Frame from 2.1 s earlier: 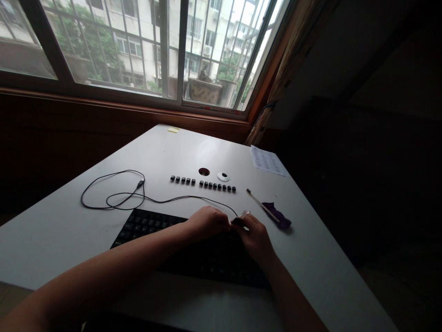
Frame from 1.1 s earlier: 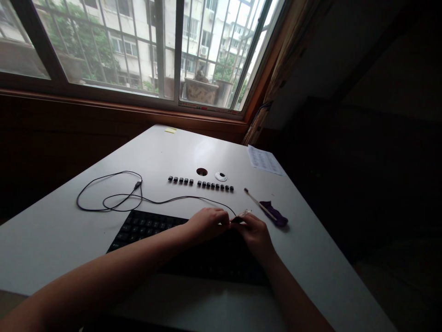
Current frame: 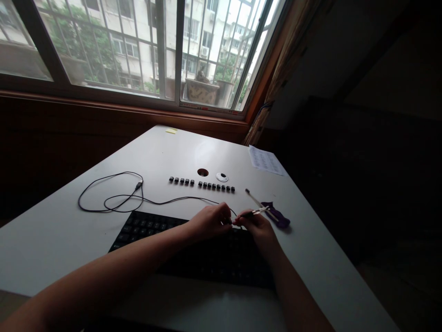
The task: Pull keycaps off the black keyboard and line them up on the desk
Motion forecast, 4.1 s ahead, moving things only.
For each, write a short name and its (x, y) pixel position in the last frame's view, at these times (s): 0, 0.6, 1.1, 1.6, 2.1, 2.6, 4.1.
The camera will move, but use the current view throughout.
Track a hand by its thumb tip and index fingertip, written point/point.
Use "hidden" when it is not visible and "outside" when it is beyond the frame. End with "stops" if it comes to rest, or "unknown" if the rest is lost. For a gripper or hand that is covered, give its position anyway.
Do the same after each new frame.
black binder clip with wire handles: (247, 215) (249, 214) (250, 211) (256, 209) (242, 216) (224, 220) hidden
black keycap: hidden hidden (234, 226) (233, 218) (232, 212) (228, 208) (242, 191)
left hand: (228, 228)/(230, 219) (234, 237)/(233, 227) (235, 235)/(234, 224) (235, 223)/(237, 217) (232, 216)/(232, 210) (228, 213)/(227, 208) (228, 225)/(230, 226)
right hand: (239, 218)/(239, 217) (243, 218)/(241, 220) (245, 216)/(243, 216) (251, 211)/(250, 211) (238, 217)/(235, 216) (240, 217)/(234, 213) (244, 192)/(243, 190)

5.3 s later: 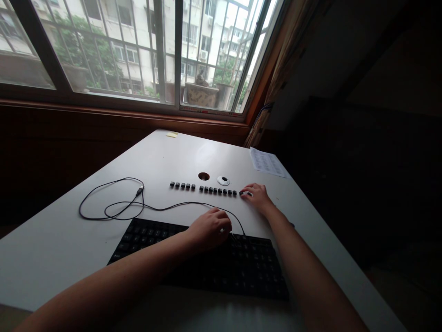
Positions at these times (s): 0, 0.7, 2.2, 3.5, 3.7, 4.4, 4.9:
black binder clip with wire handles: hidden (225, 228) (244, 221) (243, 228) (244, 231) (245, 228) (242, 227)
left hand: (230, 231)/(230, 233) (222, 229)/(231, 224) (232, 227)/(233, 226) (230, 237)/(234, 236) (231, 238)/(234, 239) (231, 237)/(234, 235) (232, 242)/(237, 242)
right hand: (243, 195)/(241, 192) (248, 189)/(247, 186) (250, 216)/(251, 221) (241, 231)/(242, 234) stops

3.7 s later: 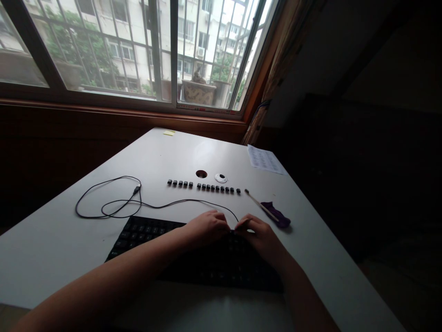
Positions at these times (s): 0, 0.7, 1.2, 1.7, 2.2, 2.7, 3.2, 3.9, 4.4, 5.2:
black binder clip with wire handles: (241, 227) (241, 224) (239, 223) (242, 227) (243, 223) (243, 224) (247, 220) stops
left hand: (228, 233)/(231, 234) (228, 233)/(232, 231) (229, 237)/(234, 238) (229, 239)/(234, 240) (230, 237)/(237, 237) (229, 236)/(241, 236) (233, 234)/(237, 232) (230, 227)/(231, 225) (230, 227)/(233, 223) (231, 223)/(230, 219)
right hand: (238, 230)/(237, 232) (240, 228)/(239, 230) (238, 228)/(239, 232) (238, 232)/(238, 231) (238, 228)/(237, 229) (240, 226)/(239, 230) (238, 226)/(240, 225) (235, 222)/(236, 218) (237, 221)/(238, 217) (236, 224)/(237, 221)

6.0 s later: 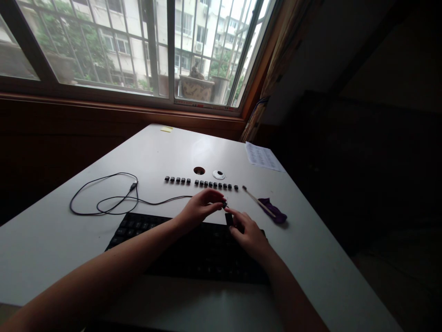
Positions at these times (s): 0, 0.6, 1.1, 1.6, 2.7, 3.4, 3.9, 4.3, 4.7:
black binder clip with wire handles: (229, 219) (220, 219) (226, 224) (228, 228) (228, 229) (228, 229) (229, 229) (218, 219) (237, 205)
black keycap: (224, 205) (223, 206) (227, 219) (246, 199) (240, 187) stops
left hand: (225, 206)/(223, 199) (224, 207)/(221, 199) (228, 218)/(226, 203) (227, 225)/(233, 224) (226, 230)/(230, 229) (226, 231)/(231, 229) (223, 224)/(231, 220) (209, 204)/(215, 202) (211, 206)/(218, 206)
right hand: (233, 227)/(225, 209) (230, 222)/(225, 213) (229, 223)/(225, 217) (248, 199)/(245, 197) (242, 190)/(240, 185) (259, 195)/(256, 194) (251, 197)/(251, 199) (217, 222)/(221, 223) (236, 206)/(236, 208)

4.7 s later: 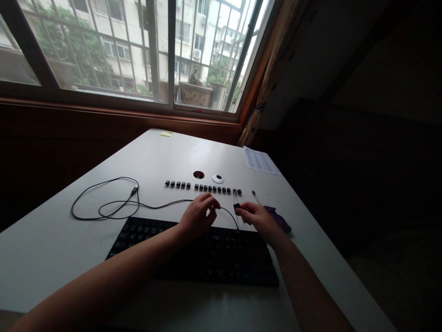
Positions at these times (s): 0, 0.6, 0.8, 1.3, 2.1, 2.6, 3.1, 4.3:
black binder clip with wire handles: (237, 208) (245, 222) (243, 225) (246, 224) (248, 223) (253, 220) (252, 220) (244, 233)
black keycap: hidden hidden hidden hidden hidden (239, 228) hidden (227, 227)
left hand: (212, 210)/(219, 210) (214, 215)/(222, 217) (219, 222)/(225, 224) (224, 239)/(237, 237) (223, 239)/(240, 236) (225, 241)/(243, 236) (224, 237)/(239, 232) (227, 229)/(225, 224)
right hand: (236, 210)/(235, 212) (242, 225)/(244, 228) (240, 229)/(242, 230) (241, 228)/(243, 229) (242, 225)/(241, 226) (246, 222)/(246, 221) (244, 222)/(243, 219) (240, 236)/(236, 230)

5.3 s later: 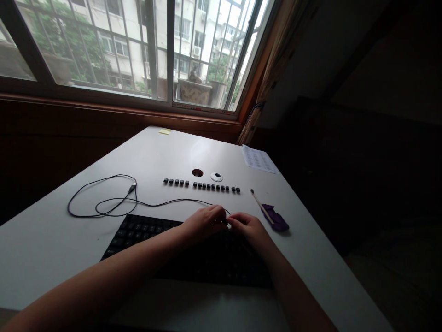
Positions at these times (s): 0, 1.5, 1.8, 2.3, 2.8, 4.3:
black binder clip with wire handles: hidden (239, 236) (239, 238) (245, 245) (232, 241) (218, 228)
left hand: (225, 227)/(223, 221) (224, 222)/(227, 221) (223, 223)/(225, 224) (228, 223)/(230, 220) (226, 218)/(228, 213) (224, 218)/(228, 215)
right hand: (229, 219)/(227, 222) (231, 224)/(230, 223) (231, 228)/(230, 225) (234, 224)/(235, 224) (227, 222)/(230, 222) (228, 219)/(232, 221)

